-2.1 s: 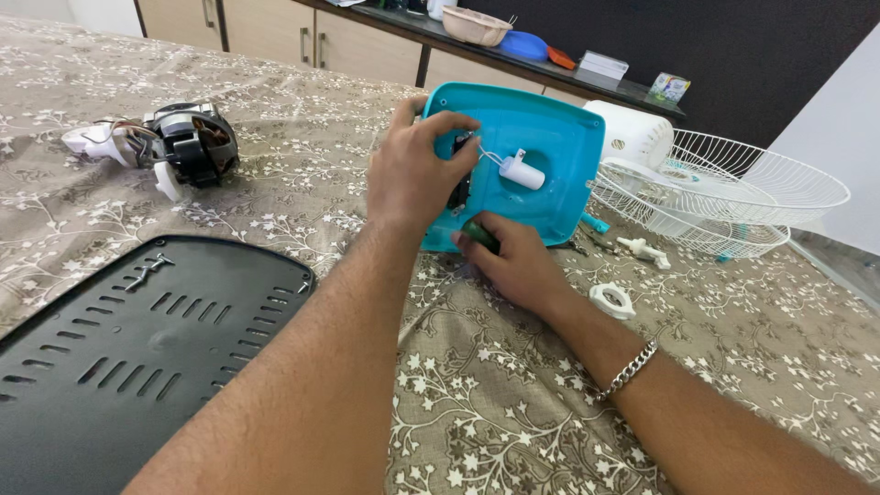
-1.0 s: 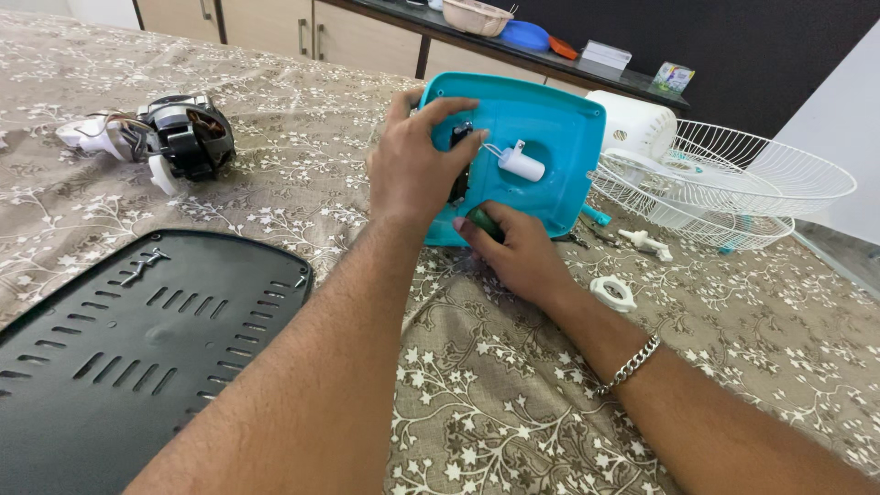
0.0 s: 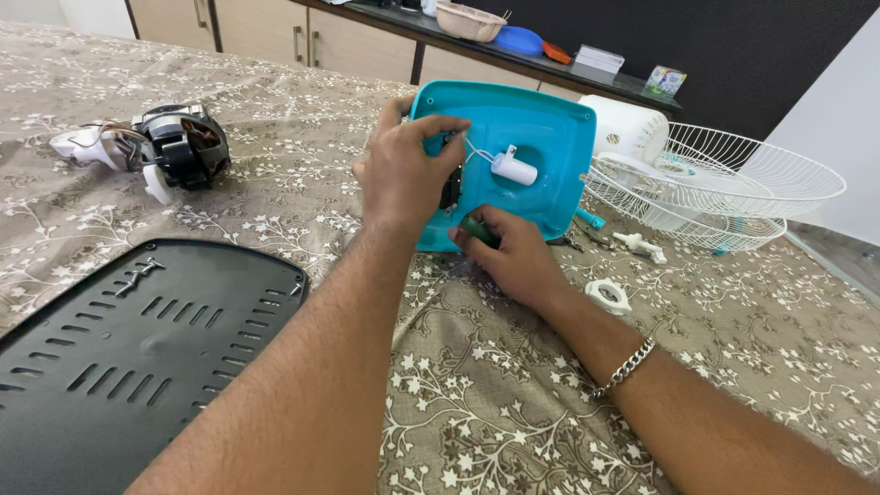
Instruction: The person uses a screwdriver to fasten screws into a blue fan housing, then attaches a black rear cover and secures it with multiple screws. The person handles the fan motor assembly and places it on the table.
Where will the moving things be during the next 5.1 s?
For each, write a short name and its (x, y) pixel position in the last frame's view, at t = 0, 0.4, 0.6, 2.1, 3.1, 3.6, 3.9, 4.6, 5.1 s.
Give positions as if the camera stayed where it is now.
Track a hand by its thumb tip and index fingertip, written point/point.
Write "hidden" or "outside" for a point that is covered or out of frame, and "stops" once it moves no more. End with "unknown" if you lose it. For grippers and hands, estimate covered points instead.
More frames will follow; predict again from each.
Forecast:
green screwdriver: (488, 238) (504, 220) (515, 210) (532, 95) (508, 143) (495, 137) (486, 129) (494, 125) (493, 123)
right hand: (454, 236)/(466, 240) (484, 210)/(479, 214) (496, 204)/(485, 202) (515, 95)/(515, 82) (489, 147)/(502, 134) (470, 139)/(495, 122) (484, 138)/(477, 103) (504, 138)/(506, 80) (485, 129)/(487, 107)

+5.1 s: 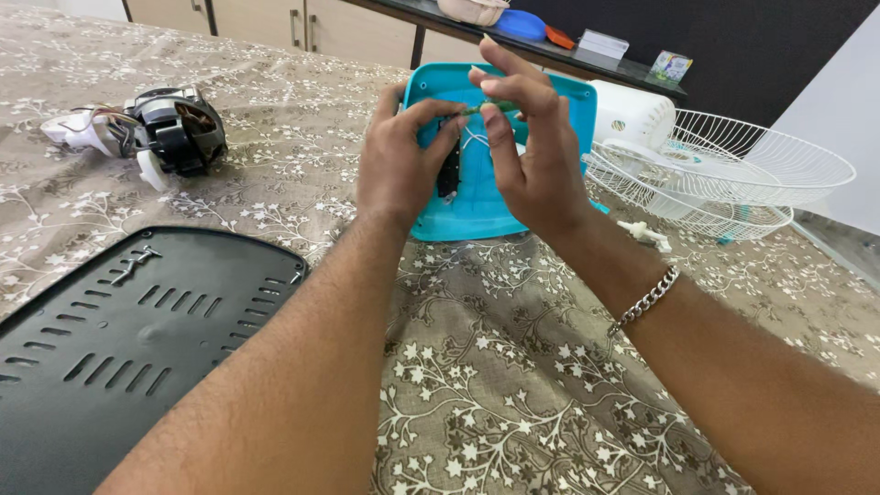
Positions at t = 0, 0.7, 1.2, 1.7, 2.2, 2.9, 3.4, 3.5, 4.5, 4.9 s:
green screwdriver: (495, 107) (480, 111) (471, 114) (473, 113) (484, 117) (474, 112) (484, 115) (471, 122) (489, 108) (468, 114)
right hand: (486, 114)/(489, 90) (457, 126)/(442, 99) (472, 129)/(467, 91) (484, 126)/(476, 98) (483, 129)/(493, 67) (478, 124)/(477, 80) (487, 127)/(490, 70) (487, 131)/(473, 107) (485, 121)/(487, 83) (478, 127)/(471, 103)

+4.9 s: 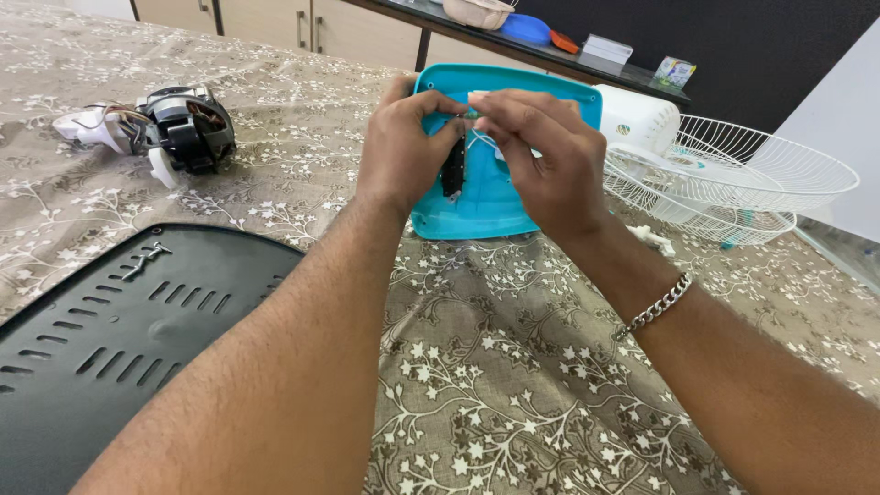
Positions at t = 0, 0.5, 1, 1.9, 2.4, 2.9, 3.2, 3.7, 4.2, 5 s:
green screwdriver: (478, 113) (499, 106) (475, 162) (440, 244) (474, 226) (545, 187) (574, 189) (554, 201) (520, 196) (501, 210)
small silver screw: hidden hidden (300, 279) (294, 274) (391, 142) (527, 130) (543, 151) (517, 176) (494, 198) (463, 199)
left hand: (464, 123)/(457, 107) (469, 146)/(457, 108) (325, 202)/(300, 190) (292, 282)/(288, 266) (388, 144)/(381, 145) (519, 133)/(517, 122) (532, 157)/(530, 143) (507, 172)/(505, 143) (442, 187)/(440, 143) (449, 211)/(442, 122)
right hand: (488, 127)/(481, 102) (497, 103)/(533, 78) (463, 163)/(445, 162) (404, 258)/(401, 240) (460, 182)/(434, 187) (543, 140)/(525, 141) (551, 152)/(539, 152) (528, 181)/(523, 183) (505, 196)/(492, 198) (470, 202)/(470, 199)

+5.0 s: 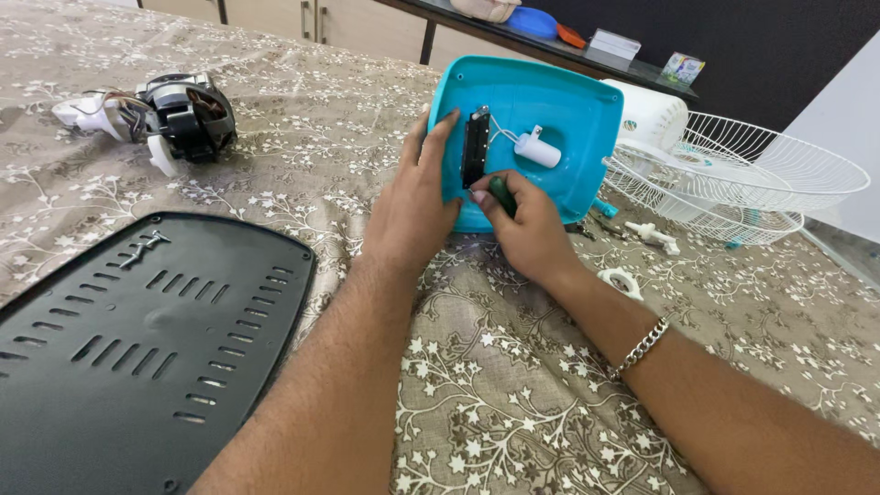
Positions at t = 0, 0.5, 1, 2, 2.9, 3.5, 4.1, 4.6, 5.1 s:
green screwdriver: (509, 203) (511, 200) (507, 200) (508, 196) (545, 190) (535, 177) stops
left hand: (456, 202)/(453, 111) (465, 212)/(452, 140) (467, 212)/(459, 155) (469, 210)/(472, 185) (476, 213)/(474, 189) (478, 212)/(474, 182) (475, 214)/(474, 179) stops
right hand: (478, 194)/(477, 191) (487, 196)/(484, 192) (482, 197)/(477, 194) (480, 193)/(490, 188) (560, 159)/(534, 160) (556, 154)/(534, 173) (524, 174)/(527, 164) (526, 175)/(533, 169) (521, 178)/(524, 169)

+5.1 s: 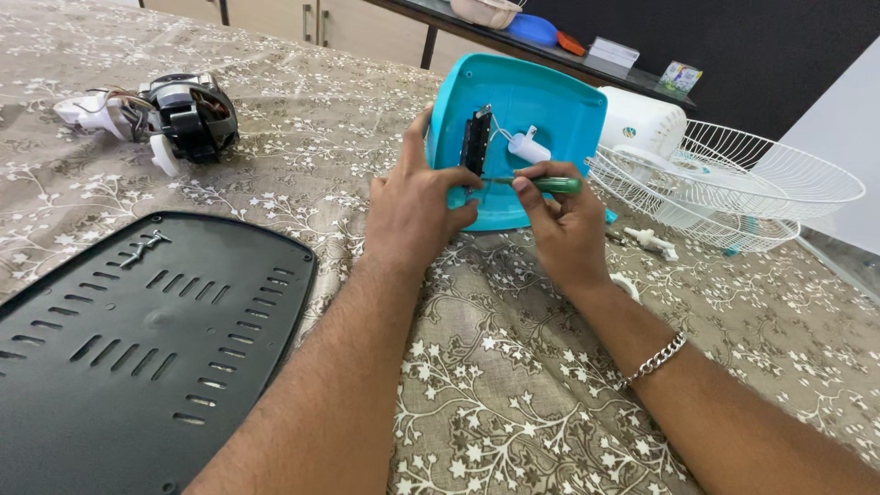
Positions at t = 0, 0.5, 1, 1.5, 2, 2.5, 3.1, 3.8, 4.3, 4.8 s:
green screwdriver: (532, 183) (530, 185) (534, 179) (502, 214) (494, 218) (484, 216) (480, 204) stops
left hand: (470, 222)/(476, 189) (467, 223)/(474, 193) (470, 216)/(473, 183) (461, 201)/(433, 152) (459, 206)/(438, 147) (457, 204)/(450, 178) (459, 202)/(455, 188) (453, 203)/(451, 190) (455, 201)/(449, 180) (455, 204)/(439, 169)
right hand: (522, 187)/(525, 178) (521, 184)/(525, 174) (530, 181)/(539, 168) (487, 220)/(491, 198) (475, 228)/(482, 206) (469, 226)/(478, 205) (483, 224)/(461, 212) (480, 228)/(466, 210) (489, 232)/(464, 213) (471, 238)/(457, 222)

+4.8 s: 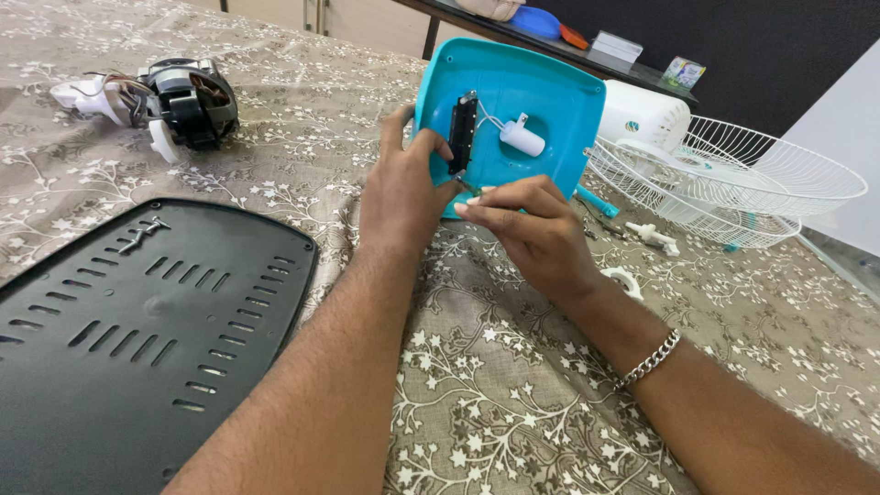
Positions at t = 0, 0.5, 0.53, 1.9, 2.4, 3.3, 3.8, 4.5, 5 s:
blue fan housing: (507, 131) (506, 131) (506, 131) (506, 131) (497, 130) (494, 125) (497, 127) (491, 129) (487, 131)
green screwdriver: (478, 194) (474, 193) (480, 193) (467, 187) (465, 191) (467, 186) (518, 180) (523, 198) (509, 218)
small silver screw: (459, 176) (458, 177) (459, 176) (458, 176) (453, 176) (452, 171) (438, 173) stops
left hand: (457, 192)/(441, 155) (451, 188)/(440, 155) (452, 189)/(440, 156) (452, 186)/(440, 157) (449, 185)/(435, 156) (438, 184)/(430, 155) (401, 160)/(426, 146) (406, 151)/(418, 148) (402, 136)/(387, 129)
right hand: (473, 225)/(459, 208) (472, 222)/(460, 195) (476, 219)/(467, 187) (478, 210)/(468, 193) (475, 214)/(458, 199) (480, 211)/(469, 201) (514, 177)/(541, 153) (494, 195)/(492, 176) (489, 220)/(486, 206)

